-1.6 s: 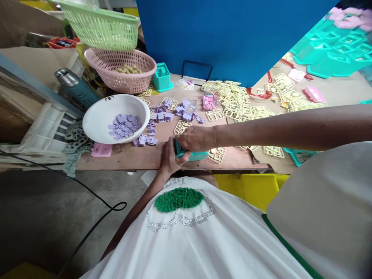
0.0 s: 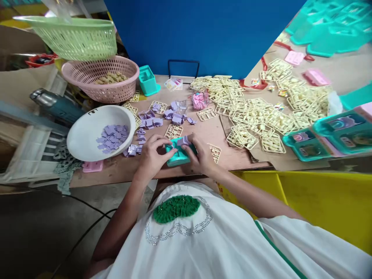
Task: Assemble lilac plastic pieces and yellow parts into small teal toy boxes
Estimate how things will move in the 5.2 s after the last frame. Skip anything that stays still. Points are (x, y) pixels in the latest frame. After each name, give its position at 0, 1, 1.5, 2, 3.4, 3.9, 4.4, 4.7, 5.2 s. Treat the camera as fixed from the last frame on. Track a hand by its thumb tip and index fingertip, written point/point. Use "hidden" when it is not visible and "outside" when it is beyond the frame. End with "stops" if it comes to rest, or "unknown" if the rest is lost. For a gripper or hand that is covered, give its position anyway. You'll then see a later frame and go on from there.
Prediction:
lilac plastic piece: (184, 142) (187, 140) (171, 141) (172, 148) hidden (171, 146) (172, 145) stops
left hand: (175, 149)/(173, 145) (172, 148)/(168, 138) (174, 146)/(169, 138) (177, 160)/(167, 138) (171, 158)/(170, 155) (177, 158)/(166, 136) (177, 161)/(167, 137) stops
right hand: (184, 144)/(185, 145) (189, 140)/(187, 143) (175, 152)/(167, 141) (176, 149)/(170, 142) (171, 150)/(166, 150) (173, 151)/(165, 144) (173, 149)/(167, 146) (174, 151)/(168, 141) (177, 151)/(172, 139)

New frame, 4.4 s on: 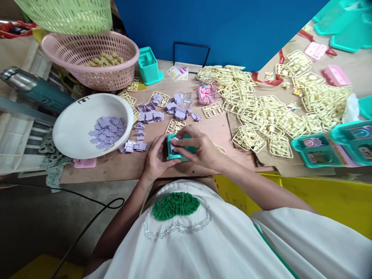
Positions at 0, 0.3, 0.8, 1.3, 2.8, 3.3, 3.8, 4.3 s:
teal toy box: (180, 148) (182, 148) (185, 149) (184, 149) (185, 149) (186, 148) stops
lilac plastic piece: (174, 145) (175, 145) (177, 147) (179, 148) (178, 145) (179, 143) (180, 150) (181, 156)
right hand: (175, 150)/(169, 146) (177, 152)/(170, 141) (180, 152)/(175, 138) (179, 152)/(178, 143) (185, 144)/(177, 135) (182, 149)/(175, 136) (187, 164)/(189, 158) (187, 162)/(187, 158)

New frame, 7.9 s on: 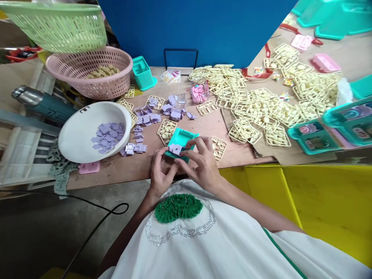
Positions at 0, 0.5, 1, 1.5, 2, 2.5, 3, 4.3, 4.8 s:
teal toy box: (182, 144) (181, 144) (178, 144) (176, 141) (176, 141) (177, 142) (175, 144) (178, 142) (178, 142)
pale yellow parts frame: (166, 132) (166, 132) (166, 132) (166, 132) (166, 132) (166, 132) (153, 136) stops
left hand: (177, 162)/(169, 148) (176, 160)/(175, 156) (174, 158)/(173, 157) (173, 156)/(171, 153) (173, 157)/(170, 150) (170, 154)/(173, 153) (170, 155)/(172, 154) (172, 152)/(173, 151) (171, 152)/(170, 142)
right hand: (177, 159)/(177, 156) (184, 159)/(180, 160) (183, 150)/(177, 145) (176, 147)/(173, 148) (179, 155)/(176, 151) (182, 151)/(177, 153) (181, 150)/(177, 154) (187, 156)/(179, 156) (185, 153)/(178, 149)

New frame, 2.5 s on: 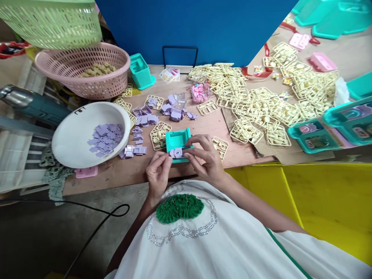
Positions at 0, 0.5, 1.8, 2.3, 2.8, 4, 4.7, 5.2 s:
left hand: (171, 157)/(174, 155) (171, 158)/(173, 157) (173, 154)/(174, 153) (172, 154)/(172, 144) (174, 152)/(179, 149) (172, 153)/(173, 154) (177, 158)/(177, 153) (176, 157)/(177, 154)

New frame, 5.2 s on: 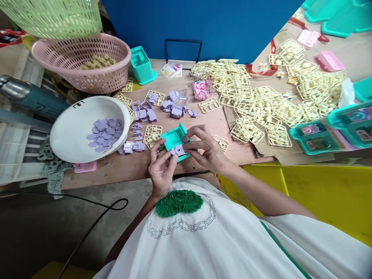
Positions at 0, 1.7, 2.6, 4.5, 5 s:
teal toy box: (176, 143) (180, 151) (183, 150) (186, 152) (189, 151)
left hand: (176, 155)/(177, 151) (186, 163)/(168, 138) (170, 152)/(169, 138) (179, 159)/(170, 136) (176, 147)/(176, 139)
right hand: (184, 147)/(181, 152) (175, 152)/(164, 146) (179, 146)/(176, 131) (183, 143)/(180, 125) (180, 150)/(180, 139)

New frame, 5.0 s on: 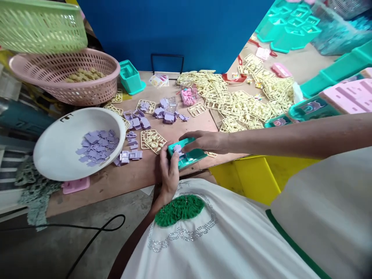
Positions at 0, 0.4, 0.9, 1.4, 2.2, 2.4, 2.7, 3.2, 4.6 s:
left hand: (174, 150)/(173, 143) (175, 150)/(174, 142) (175, 152)/(171, 143) (169, 153)/(167, 145) (182, 163)/(170, 144) (179, 156)/(170, 139) (173, 154)/(165, 138) (177, 156)/(170, 144) (184, 161)/(166, 141)
right hand: (179, 153)/(177, 143) (179, 153)/(179, 144) (191, 153)/(182, 149) (191, 146)/(184, 131) (184, 168)/(186, 127) (183, 159)/(184, 126) (182, 148)/(178, 128) (187, 159)/(185, 127) (181, 151)/(173, 143)

